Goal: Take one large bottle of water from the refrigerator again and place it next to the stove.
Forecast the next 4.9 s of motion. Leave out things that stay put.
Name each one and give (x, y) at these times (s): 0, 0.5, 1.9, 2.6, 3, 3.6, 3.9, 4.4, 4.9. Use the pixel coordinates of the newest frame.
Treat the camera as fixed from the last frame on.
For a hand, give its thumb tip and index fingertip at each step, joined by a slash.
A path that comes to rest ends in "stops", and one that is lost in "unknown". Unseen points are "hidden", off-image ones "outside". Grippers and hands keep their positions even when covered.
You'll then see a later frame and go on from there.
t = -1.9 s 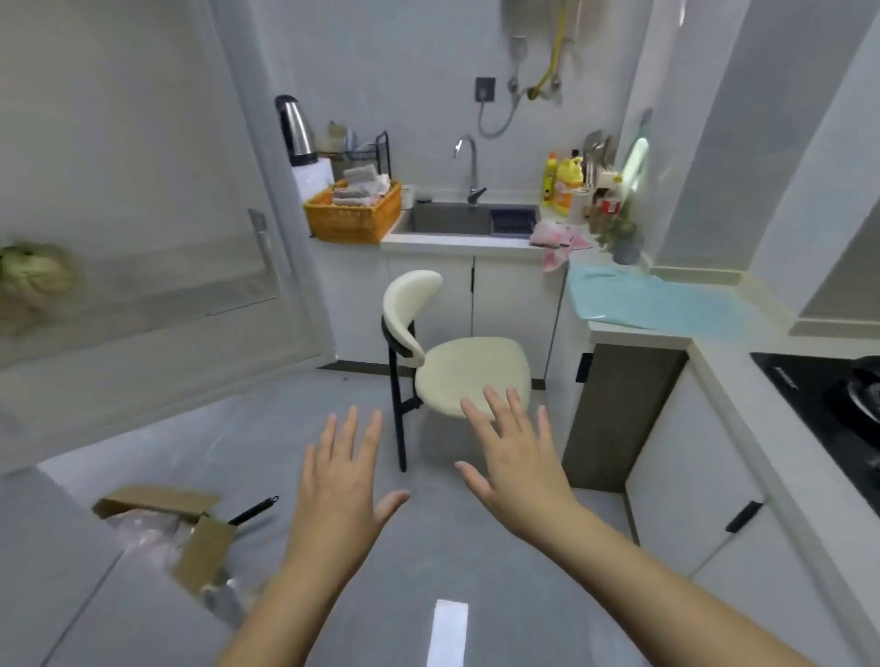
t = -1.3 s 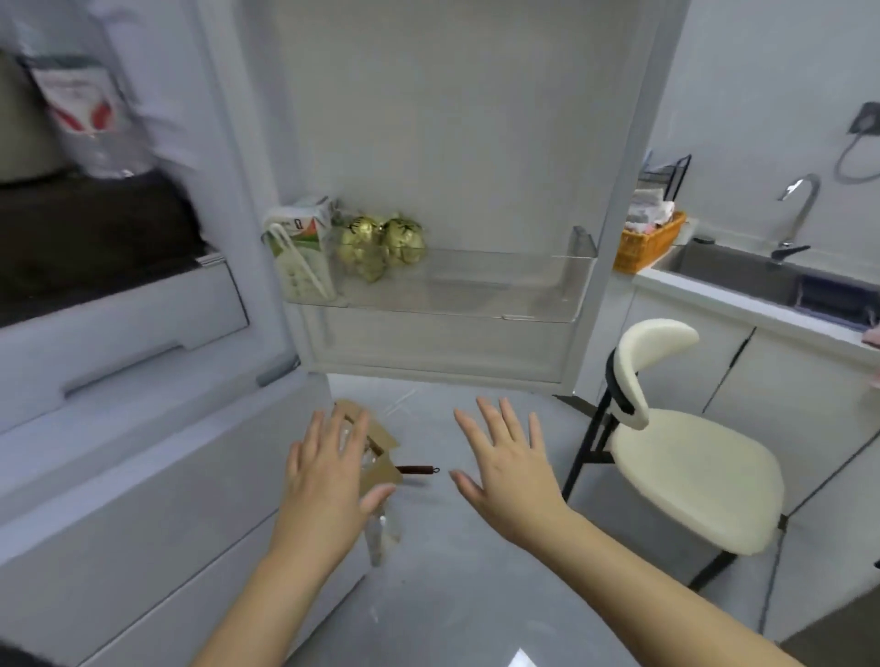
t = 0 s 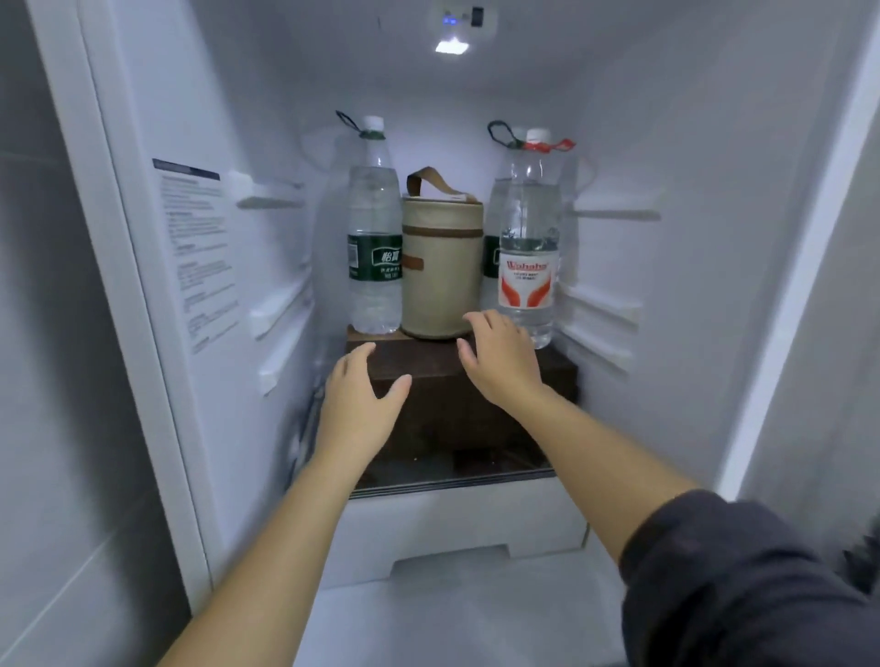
large green-label water bottle: (374, 237) (378, 237) (379, 253) (382, 254) (451, 249) (528, 260) (612, 296) outside hidden
left hand: (404, 374)/(370, 337) (391, 316)/(346, 295) (404, 324)/(366, 295) (410, 327)/(369, 299) (435, 367)/(385, 307) (470, 362)/(433, 286) (518, 426)/(463, 306) outside/(524, 444) outside
right hand: (460, 339)/(467, 315) (455, 333)/(458, 318) (451, 340)/(456, 315) (345, 143)/(363, 149) (472, 130)/(490, 141) (610, 130)/(604, 141) (772, 143)/(758, 144) outside unknown

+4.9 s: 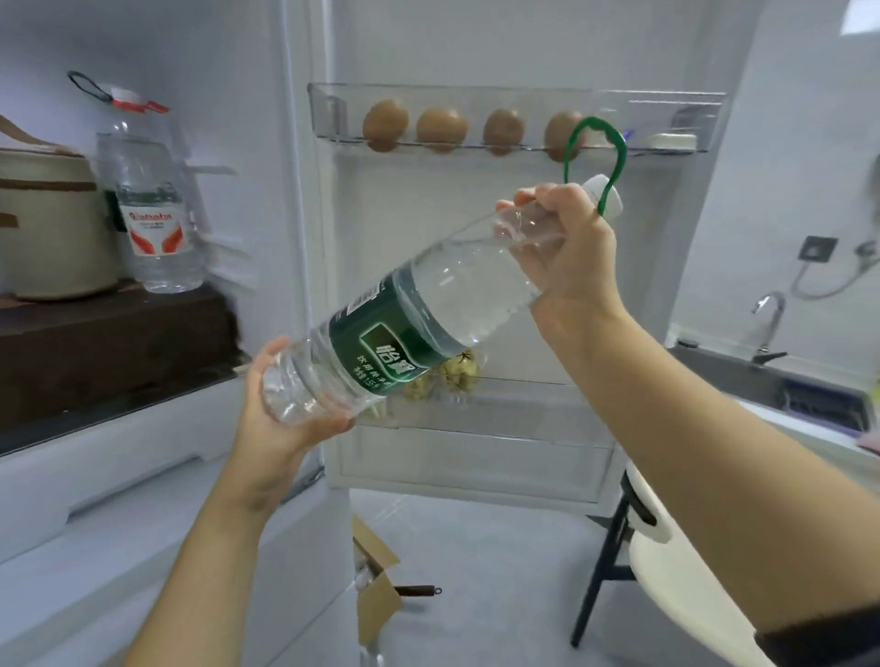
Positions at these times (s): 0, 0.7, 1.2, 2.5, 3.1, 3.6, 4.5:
large green-label water bottle: (433, 305) (754, 460) outside hidden hidden hidden hidden
left hand: (361, 425)/(302, 339) (615, 527)/(590, 423) outside unknown
right hand: (523, 199)/(521, 202) outside unknown

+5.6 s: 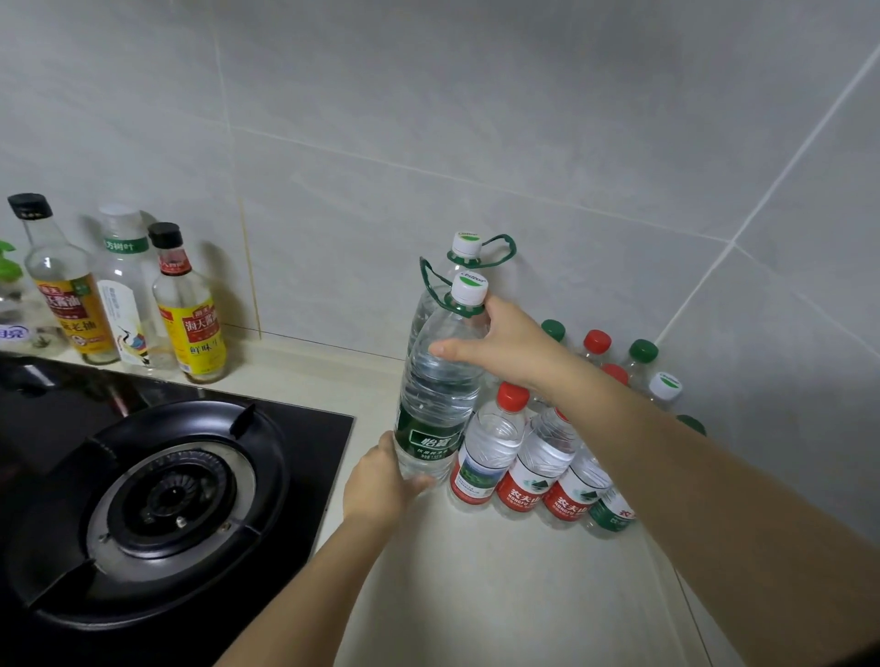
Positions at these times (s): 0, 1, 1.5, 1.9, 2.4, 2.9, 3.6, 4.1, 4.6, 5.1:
left hand: (430, 475)/(401, 445) (411, 378)/(435, 388) (403, 392)/(440, 401) (434, 436)/(417, 392) (499, 488)/(397, 423) (502, 536)/(520, 511) (513, 522)/(530, 493) (456, 600)/(428, 522) unknown
right hand: (430, 346)/(447, 299) (521, 356)/(516, 329) (498, 334)/(497, 321) (517, 330)/(497, 309) (528, 370)/(498, 334) (598, 518)/(576, 506) (593, 533)/(578, 516) (547, 579)/(544, 528) outside unknown

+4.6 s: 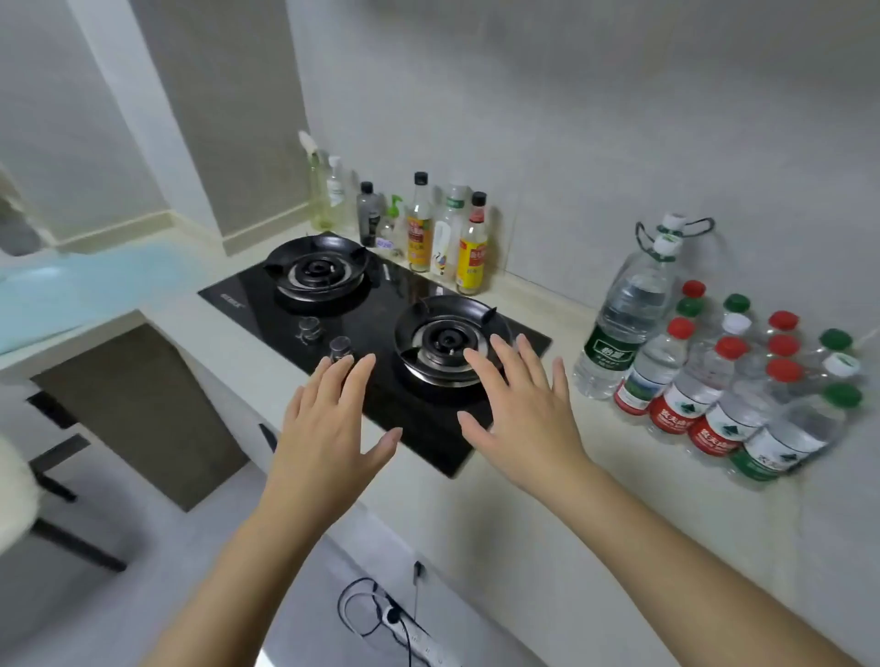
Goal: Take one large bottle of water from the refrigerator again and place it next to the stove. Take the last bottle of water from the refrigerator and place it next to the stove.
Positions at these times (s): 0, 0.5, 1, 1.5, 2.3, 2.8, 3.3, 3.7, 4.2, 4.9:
left hand: (397, 430)/(368, 357) outside outside unknown
right hand: (460, 406)/(469, 340) (72, 554)/(81, 443) outside unknown

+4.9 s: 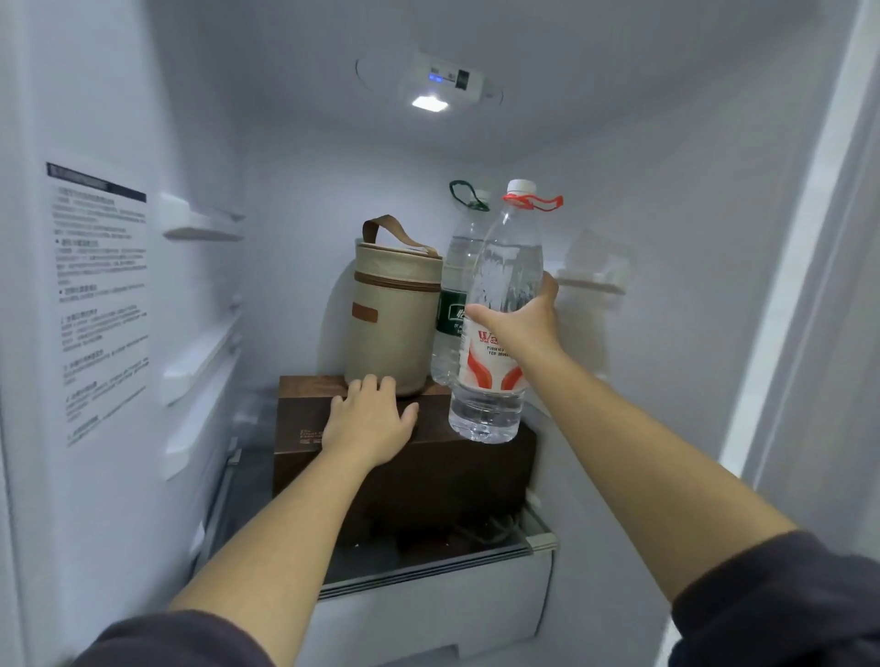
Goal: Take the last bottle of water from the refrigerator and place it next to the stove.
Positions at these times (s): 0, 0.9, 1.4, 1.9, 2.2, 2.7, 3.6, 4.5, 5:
large Wahaba water bottle with red handle: (500, 319) (515, 326) (532, 327) (564, 347) (552, 386) (550, 504) outside hidden hidden
left hand: (414, 398)/(393, 383) (406, 376)/(395, 353) (534, 426)/(496, 353) (546, 466)/(505, 377) (438, 452)/(451, 443) (416, 546)/(474, 554) outside unknown
right hand: (471, 304)/(536, 276) (517, 216)/(519, 215) (542, 225)/(538, 223) (601, 224)/(598, 219) (628, 261)/(629, 257) (607, 376)/(612, 403) unknown

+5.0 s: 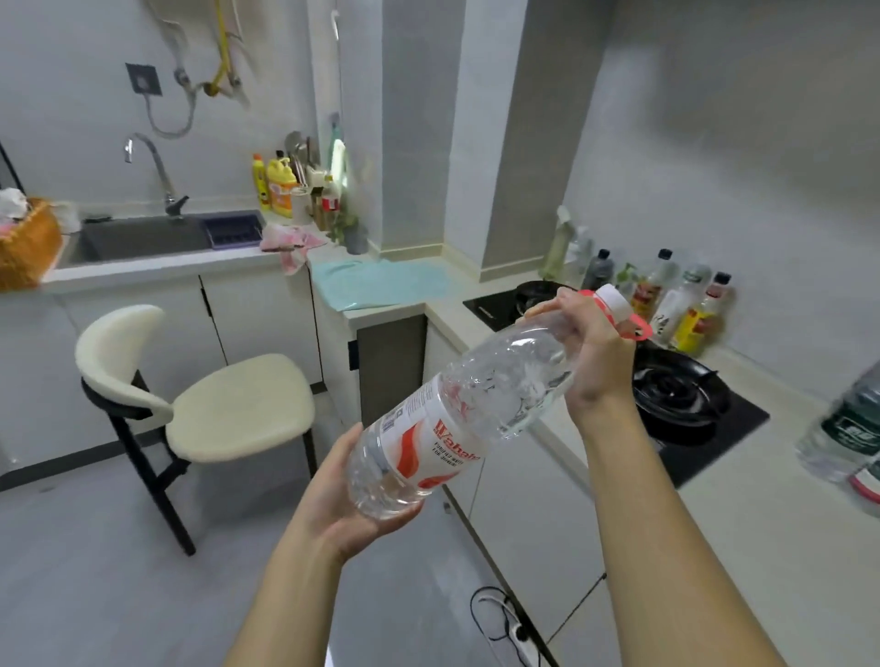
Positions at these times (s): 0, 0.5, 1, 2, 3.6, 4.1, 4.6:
large Wahaba water bottle with red handle: (478, 406) (596, 381) (684, 366) outside outside outside outside
left hand: (377, 423)/(413, 433) (515, 387)/(534, 403) (608, 377)/(622, 400) (850, 527)/(831, 497) outside outside outside
right hand: (557, 294)/(534, 315) (680, 298)/(661, 314) (740, 300)/(735, 305) outside unknown

